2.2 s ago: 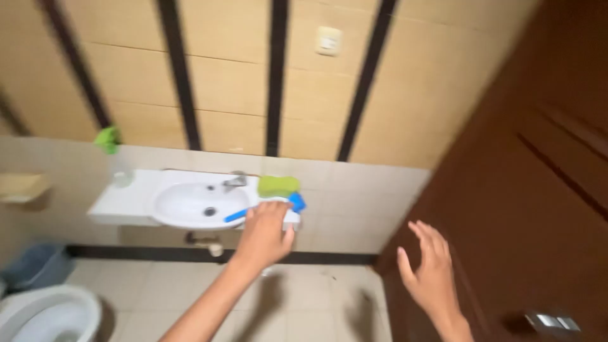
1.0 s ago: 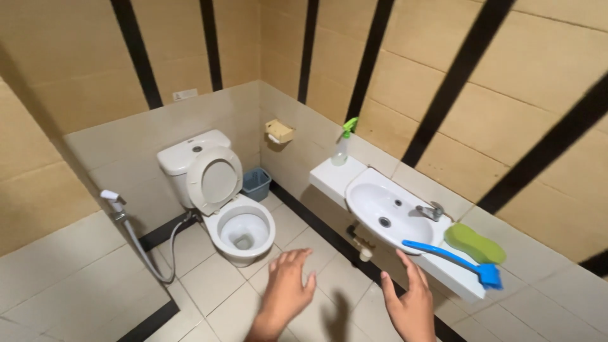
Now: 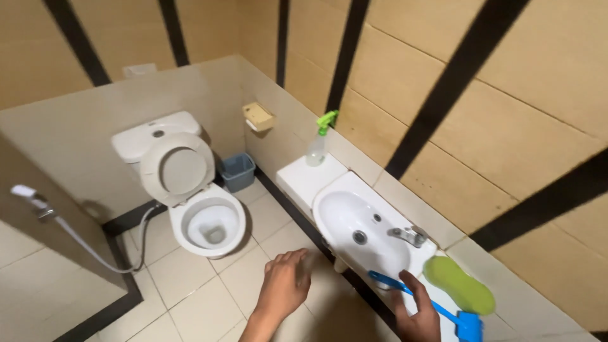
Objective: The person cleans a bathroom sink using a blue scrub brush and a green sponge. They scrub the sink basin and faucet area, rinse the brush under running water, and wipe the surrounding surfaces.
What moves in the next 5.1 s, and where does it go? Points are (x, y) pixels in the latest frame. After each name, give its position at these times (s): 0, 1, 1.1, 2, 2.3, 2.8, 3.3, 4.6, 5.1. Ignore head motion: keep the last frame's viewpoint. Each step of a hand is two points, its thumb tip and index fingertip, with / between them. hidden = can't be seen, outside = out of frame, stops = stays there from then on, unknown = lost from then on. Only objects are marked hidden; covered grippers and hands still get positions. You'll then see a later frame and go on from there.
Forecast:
green sponge: (459, 284) (459, 284) (459, 284) (470, 288) (460, 288) (450, 295) (457, 271) (268, 175) (238, 146)
left hand: (306, 275)/(305, 251) (368, 223)/(377, 207) (380, 231)/(389, 216) (443, 283)/(450, 278) (431, 281)/(442, 278) (428, 286)/(433, 284) (435, 263)/(444, 258) (249, 182)/(252, 175) (212, 147)/(214, 135)
right hand: (395, 293)/(404, 274) (412, 293)/(427, 286) (421, 302)/(438, 297) (481, 312)/(494, 286) (472, 304)/(480, 285) (462, 306)/(470, 295) (472, 293)/(476, 278) unknown

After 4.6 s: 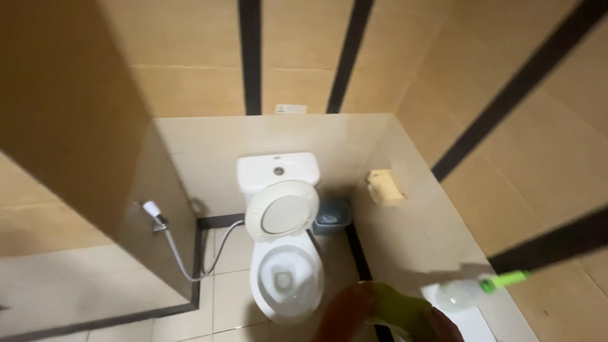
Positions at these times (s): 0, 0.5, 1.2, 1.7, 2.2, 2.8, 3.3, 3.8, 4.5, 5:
green sponge: (398, 308) (369, 240) (332, 197) (280, 162) (266, 156) stops
clear spray bottle with green trigger: (470, 291) (470, 291) (470, 291) (470, 291) (470, 291) (470, 291) (470, 291) (470, 291) (486, 277) (439, 235)
left hand: (369, 304)/(376, 294) (344, 242)/(352, 227) (308, 199)/(312, 185) (260, 172)/(264, 166) (253, 169)/(255, 160) (285, 178)/(283, 167) (346, 209)/(350, 193) (441, 271)/(449, 251) (487, 286)/(487, 276) (437, 246)/(433, 238)

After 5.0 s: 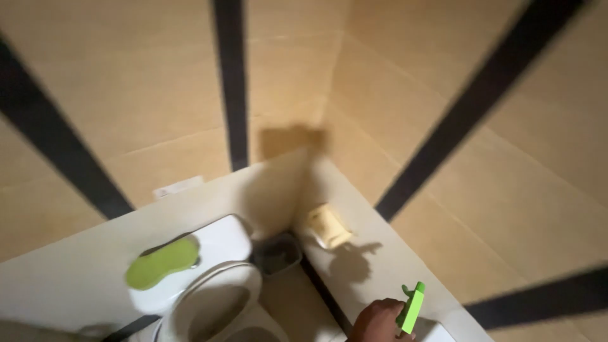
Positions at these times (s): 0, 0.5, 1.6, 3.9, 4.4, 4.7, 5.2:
clear spray bottle with green trigger: (407, 315) (232, 229) (213, 210) hidden hidden hidden hidden
left hand: (410, 336)/(401, 320) (259, 253)/(261, 239) (224, 226)/(217, 210) outside outside outside outside

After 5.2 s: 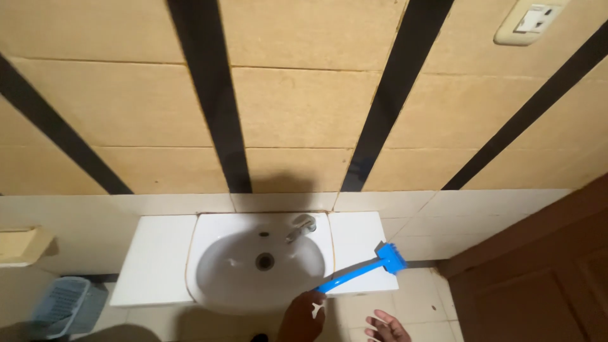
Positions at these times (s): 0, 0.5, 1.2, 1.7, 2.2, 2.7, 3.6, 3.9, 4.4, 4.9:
blue scrub brush: (361, 272) (361, 272) (342, 261) (345, 254) (363, 251) (361, 257) (349, 264) (344, 264) (337, 283) (335, 291)
left hand: (321, 311)/(322, 298) (311, 244)/(313, 225) (303, 227)/(300, 218) (306, 232)/(302, 218) (322, 284)/(326, 264) (325, 259)/(324, 252) (301, 226)/(304, 226) (310, 293)/(307, 288) (311, 218)/(311, 215) (309, 223)/(311, 222)
right hand: (380, 323)/(377, 313) (354, 301)/(358, 295) (349, 269)/(341, 271) (360, 256)/(349, 259) (386, 250)/(379, 256) (370, 250)/(363, 253) (357, 249)/(354, 252) (349, 254)/(343, 257) (347, 266)/(339, 270) (345, 274)/(338, 279)

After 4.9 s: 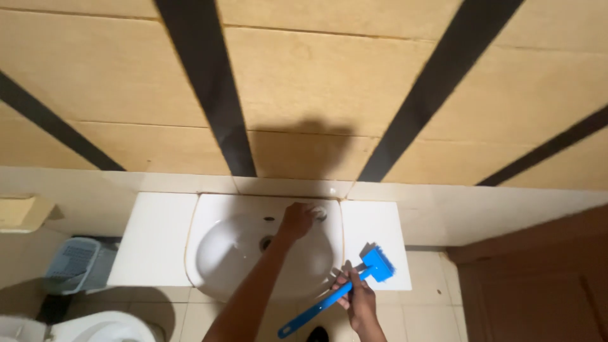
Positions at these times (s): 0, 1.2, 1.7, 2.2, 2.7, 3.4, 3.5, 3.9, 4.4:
blue scrub brush: (342, 291) (350, 291) (358, 287) (357, 288) (357, 290) (298, 284) (292, 289) (283, 299) (265, 276)
left hand: (317, 210)/(320, 209) (306, 218)/(303, 218) (309, 204)/(306, 216) (318, 205)/(308, 218) (310, 235)/(306, 249) (301, 311)/(307, 320) (292, 310)/(299, 321) (282, 318)/(292, 332) (270, 312)/(279, 309)
right hand: (354, 269)/(345, 272) (354, 274)/(344, 279) (360, 272)/(351, 278) (361, 273)/(351, 278) (361, 276)/(354, 279) (293, 267)/(288, 273) (287, 274)/(282, 278) (278, 295)/(276, 295) (256, 276)/(257, 273)

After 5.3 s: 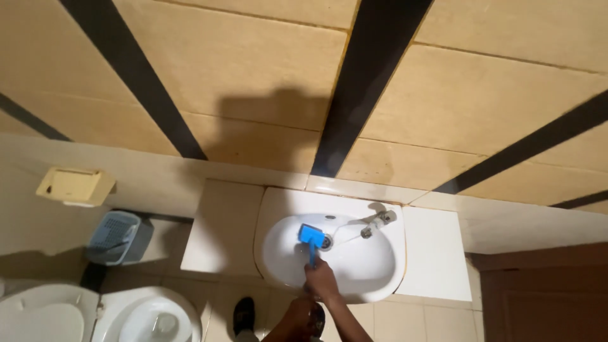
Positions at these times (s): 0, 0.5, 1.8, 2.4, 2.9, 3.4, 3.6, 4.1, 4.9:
blue scrub brush: (313, 260) (322, 263) (331, 260) (342, 261) (347, 262) (345, 256) (326, 250) (318, 245) (303, 237)
left hand: (323, 306)/(321, 305) (318, 293)/(318, 306) (330, 297)/(329, 296) (329, 299)/(331, 285) (324, 297)/(323, 289) (315, 294)/(316, 283) (295, 288)/(294, 279) (316, 289)/(320, 307) (307, 282)/(308, 302)
right hand: (308, 264)/(311, 260) (318, 265)/(318, 267) (333, 255)/(327, 253) (344, 256)/(336, 258) (349, 260)/(339, 259) (347, 255)/(336, 254) (326, 250)/(314, 249) (316, 246)/(325, 233) (299, 245)/(304, 241)

